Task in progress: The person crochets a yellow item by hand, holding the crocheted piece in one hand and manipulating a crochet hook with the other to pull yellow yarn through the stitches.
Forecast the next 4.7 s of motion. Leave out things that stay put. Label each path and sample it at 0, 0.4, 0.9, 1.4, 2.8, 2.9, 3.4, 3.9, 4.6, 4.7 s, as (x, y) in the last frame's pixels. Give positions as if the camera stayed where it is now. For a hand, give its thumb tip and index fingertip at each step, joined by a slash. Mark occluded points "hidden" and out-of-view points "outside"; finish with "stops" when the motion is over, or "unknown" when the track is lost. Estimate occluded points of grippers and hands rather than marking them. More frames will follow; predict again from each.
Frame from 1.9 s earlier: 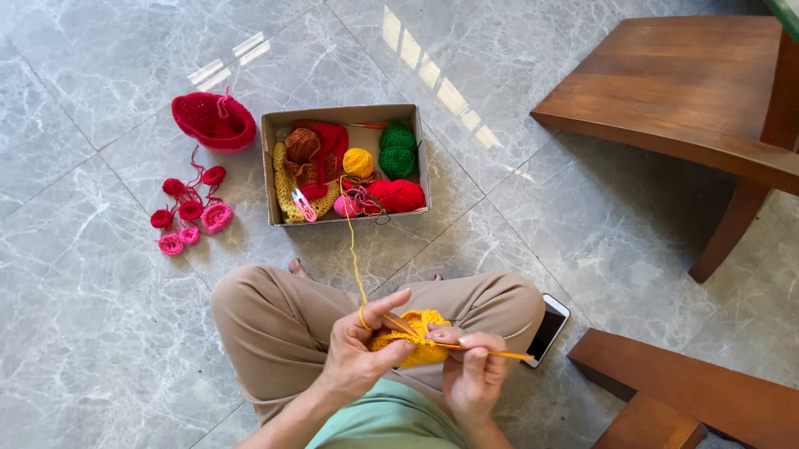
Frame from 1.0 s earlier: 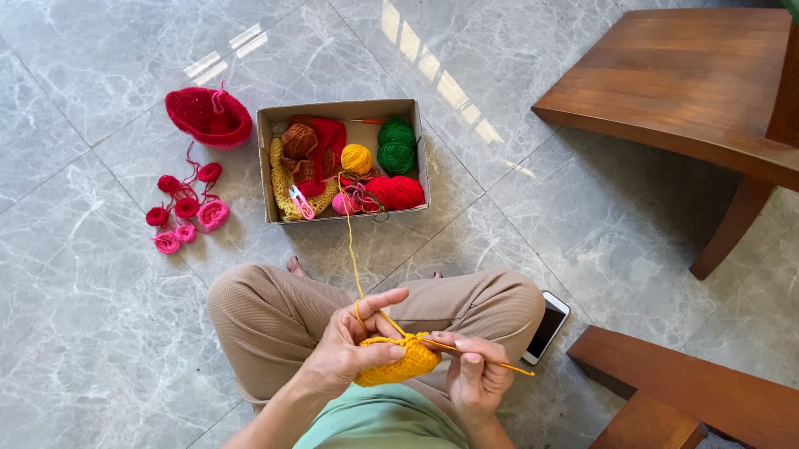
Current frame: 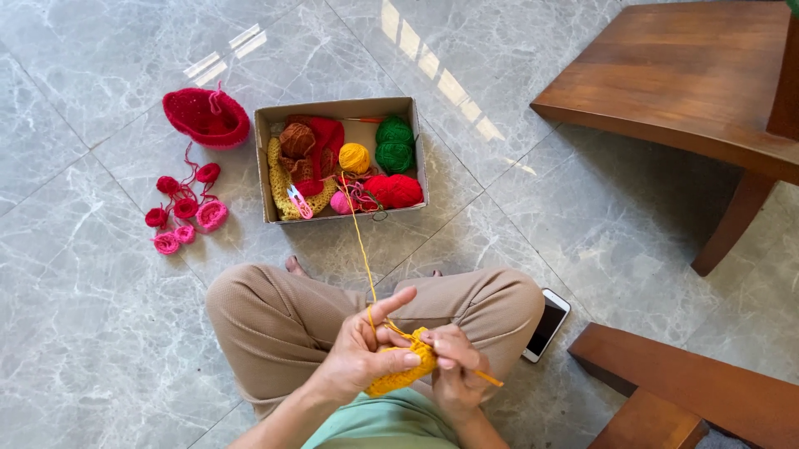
yellow crocheted piece: (404, 365) (397, 365) (393, 386) (382, 315) (397, 383) (395, 387) (403, 368) (411, 346) (410, 382) (410, 382)
orange crochet hook: (449, 357) (469, 360) (471, 362) (447, 339) (474, 368) (474, 374) (456, 359) (444, 345) (463, 343) (459, 336)
left hand: (411, 362)/(410, 293) (394, 360)/(404, 305) (389, 367)/(415, 328) (415, 357)/(423, 300) (401, 372)/(417, 307) (397, 375)/(419, 314) (399, 378)/(418, 327) (426, 371)/(426, 301) (408, 356)/(413, 301) (405, 355)/(412, 301)
right hand: (440, 361)/(437, 350) (467, 362)/(458, 351) (474, 367)/(463, 358) (467, 335)/(454, 334) (478, 379)/(463, 367) (473, 380)/(464, 375) (478, 365)/(466, 356) (451, 347)/(438, 339) (469, 349)/(462, 337) (473, 337)/(461, 329)

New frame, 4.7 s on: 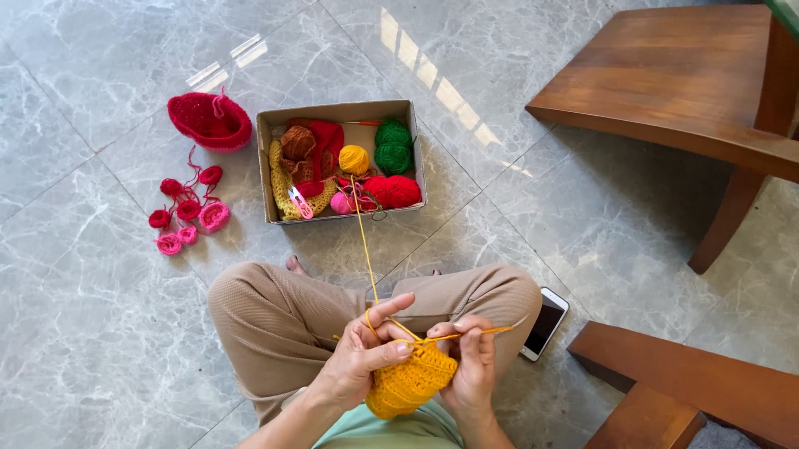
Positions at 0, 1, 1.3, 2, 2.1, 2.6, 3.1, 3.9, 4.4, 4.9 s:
yellow crocheted piece: (411, 379) (411, 356) (415, 340) (411, 359) (407, 359) (415, 351) (419, 349) (401, 369) (397, 387) (410, 355)
orange crochet hook: (459, 334) (476, 369) (480, 348) (478, 360) (480, 357) (451, 353) (444, 360) (478, 354) (470, 362) (459, 352)
left hand: (406, 353)/(412, 299) (407, 356)/(412, 303) (409, 350)/(400, 283) (405, 353)/(406, 293) (402, 351)/(404, 299) (419, 358)/(412, 294) (423, 360)/(396, 281) (397, 356)/(408, 305) (397, 375)/(420, 314) (418, 368)/(420, 295)
right hand: (473, 336)/(461, 327) (470, 371)/(461, 357) (484, 351)/(473, 339) (471, 362)/(466, 349) (480, 358)/(473, 349) (446, 358)/(443, 347) (430, 353)/(432, 346) (486, 358)/(475, 349) (477, 370)/(466, 357) (462, 359)/(451, 348)

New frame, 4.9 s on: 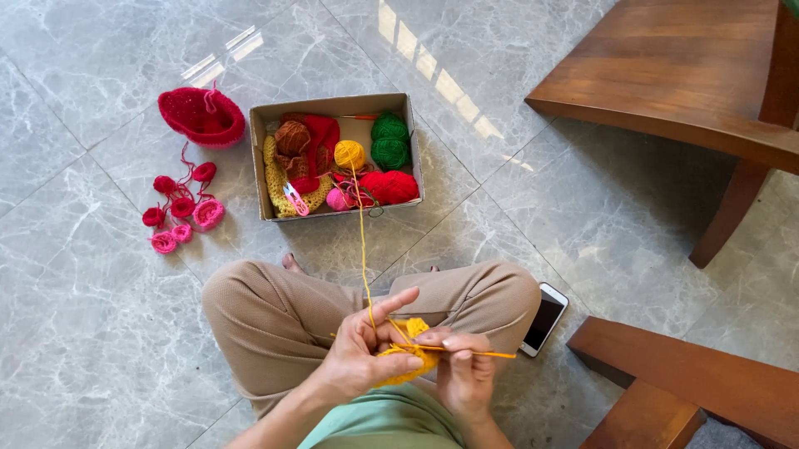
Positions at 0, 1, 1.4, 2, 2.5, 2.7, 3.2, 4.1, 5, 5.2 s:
yellow crocheted piece: (408, 354) (411, 369) (420, 337) (411, 361) (416, 357) (418, 344) (406, 362) (408, 356) (412, 371) (414, 373)
orange crochet hook: (457, 350) (471, 336) (460, 388) (483, 372) (452, 358) (442, 356) (480, 361) (475, 353) (472, 364) (467, 364)
left hand: (416, 367)/(418, 294) (402, 348)/(410, 302) (409, 342)/(404, 298) (406, 361)/(412, 312) (424, 365)/(414, 295) (424, 360)/(397, 285) (401, 355)/(404, 291) (399, 356)/(403, 290) (412, 369)/(397, 278) (415, 373)/(401, 280)
right hand: (460, 358)/(449, 347) (485, 338)/(469, 334) (443, 371)/(448, 364) (480, 373)/(474, 361) (447, 360)/(446, 349) (428, 349)/(431, 338) (480, 366)/(474, 352) (474, 359)/(464, 346) (467, 368)/(457, 355) (464, 369)/(456, 356)

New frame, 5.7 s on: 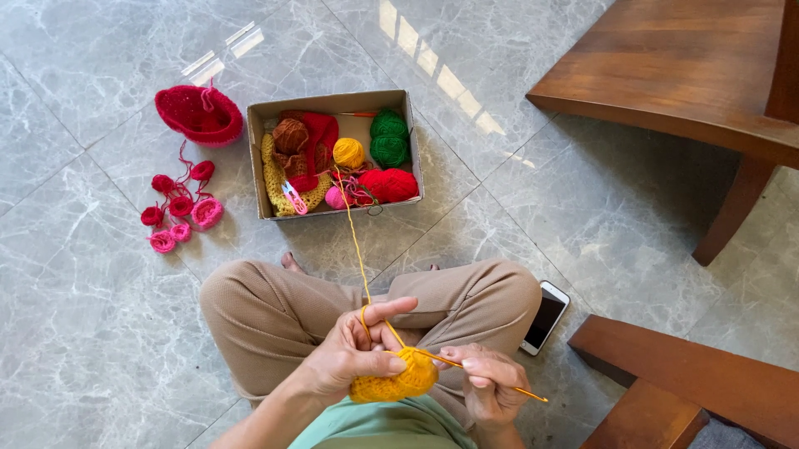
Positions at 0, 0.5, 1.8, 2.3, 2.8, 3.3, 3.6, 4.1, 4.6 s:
yellow crocheted piece: (398, 378) (409, 362) (415, 359) (405, 373) (408, 339) (407, 350) (412, 356) (407, 342) (413, 354)
orange crochet hook: (479, 373) (464, 352) (480, 356) (453, 377) (476, 347) (433, 356) (466, 357) (475, 344) (451, 350)
left hand: (398, 367)/(412, 304) (414, 369)/(425, 311) (405, 355)/(408, 312) (411, 372)/(418, 298) (403, 350)/(402, 292) (417, 357)/(396, 286) (407, 356)/(396, 283) (404, 345)/(399, 289) (414, 360)/(408, 289)
right hand: (476, 380)/(467, 368) (479, 358)/(465, 348) (475, 354)/(470, 348) (441, 375)/(440, 367) (482, 351)/(471, 341) (418, 348)/(419, 339) (458, 359)/(454, 348) (481, 349)/(470, 339) (445, 353)/(444, 343)

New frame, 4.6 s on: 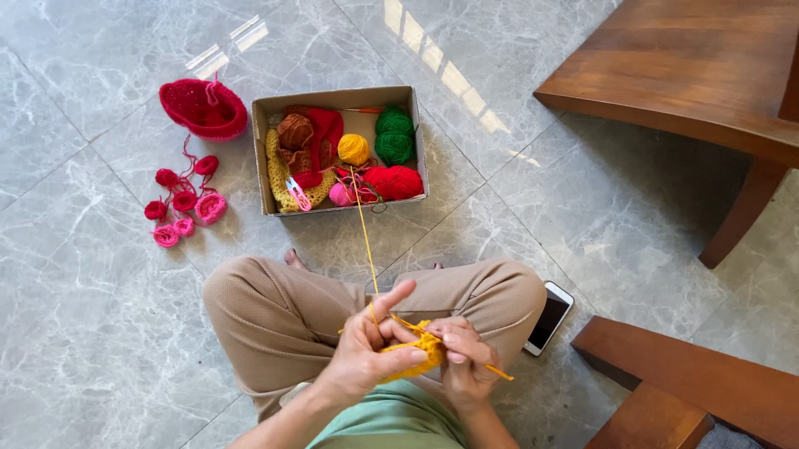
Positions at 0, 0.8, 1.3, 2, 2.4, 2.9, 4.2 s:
orange crochet hook: (454, 349) (472, 350) (456, 340) (463, 341) (470, 340) (474, 360) (454, 347)
left hand: (417, 359)/(412, 288) (406, 365)/(421, 307) (418, 364)/(421, 292) (421, 361)/(412, 283) (412, 366)/(415, 295) (403, 362)/(411, 301) (421, 359)/(406, 284)
right hand: (449, 353)/(448, 342) (483, 353)/(470, 344) (475, 338)/(457, 334) (470, 348)/(461, 335) (482, 340)/(467, 336) (466, 359)/(458, 352) (451, 353)/(445, 340)

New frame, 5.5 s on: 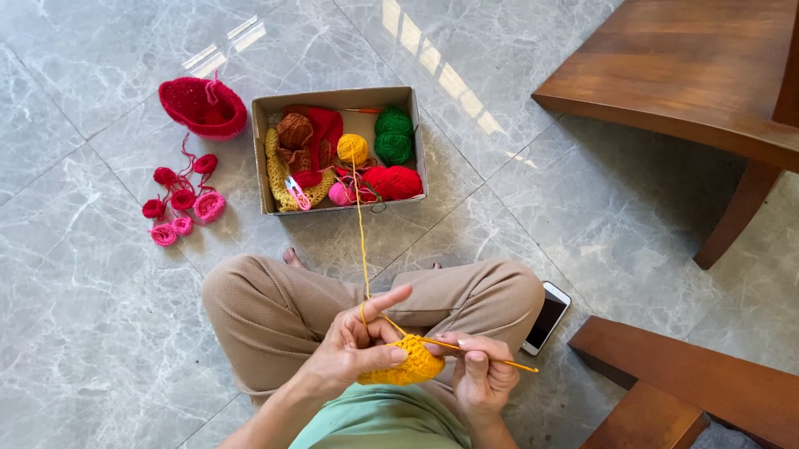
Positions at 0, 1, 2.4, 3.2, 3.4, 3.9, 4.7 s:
yellow crocheted piece: (407, 362) (409, 361) (410, 361) (399, 371) (395, 374) (398, 352) (414, 359)
orange crochet hook: (477, 353) (447, 351) (468, 336) (466, 328) (475, 334) (432, 371) (458, 342)
left hand: (401, 357)/(410, 293) (413, 357)/(417, 296) (411, 363)/(414, 300) (410, 365)/(417, 302) (409, 367)/(417, 308) (409, 353)/(407, 286) (423, 366)/(424, 292)
right hand: (474, 354)/(467, 345) (440, 353)/(442, 345) (474, 338)/(463, 330) (477, 325)/(464, 320) (476, 334)/(462, 331) (415, 360)/(418, 353) (470, 344)/(456, 338)

